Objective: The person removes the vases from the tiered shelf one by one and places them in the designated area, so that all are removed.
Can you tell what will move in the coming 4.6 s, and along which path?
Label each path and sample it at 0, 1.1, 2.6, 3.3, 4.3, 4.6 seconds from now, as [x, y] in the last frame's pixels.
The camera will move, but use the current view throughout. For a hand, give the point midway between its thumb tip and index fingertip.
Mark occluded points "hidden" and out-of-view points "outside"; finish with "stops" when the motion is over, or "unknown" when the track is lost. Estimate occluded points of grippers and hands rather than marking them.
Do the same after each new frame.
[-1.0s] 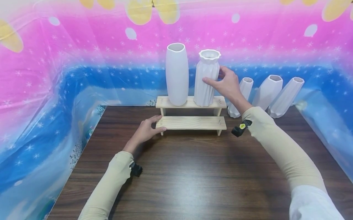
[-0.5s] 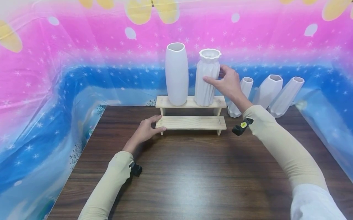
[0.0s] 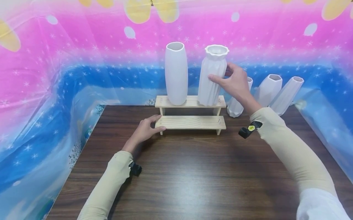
white ribbed vase with scalloped rim: [212, 76] [236, 86] [277, 107] [288, 112] [289, 114] [289, 115]
right hand: [209, 73] [233, 82] [273, 103] [282, 108] [284, 111] [284, 111]

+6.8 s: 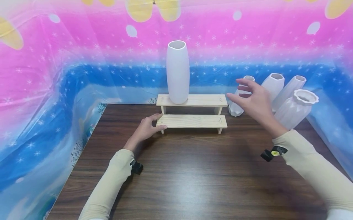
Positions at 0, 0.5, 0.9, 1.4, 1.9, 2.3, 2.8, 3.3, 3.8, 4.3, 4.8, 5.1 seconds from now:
tall smooth white oval vase: [178, 72] [178, 72] [178, 72] [178, 72] [178, 72] [178, 72] [181, 73] [190, 72] [199, 73] [212, 79] [227, 85] [235, 89]
right hand: [225, 88] [205, 79] [194, 73] [182, 69] [175, 69] [175, 69] [177, 69] [186, 69] [194, 70] [207, 75] [222, 80] [230, 85]

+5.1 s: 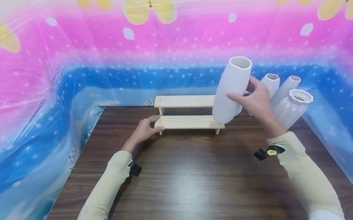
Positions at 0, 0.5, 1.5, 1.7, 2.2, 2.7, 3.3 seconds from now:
tall smooth white oval vase: [232, 90] [244, 98] [257, 104] [257, 105] stops
right hand: [226, 86] [238, 94] [251, 100] [251, 101] [252, 103] [253, 102] [256, 102]

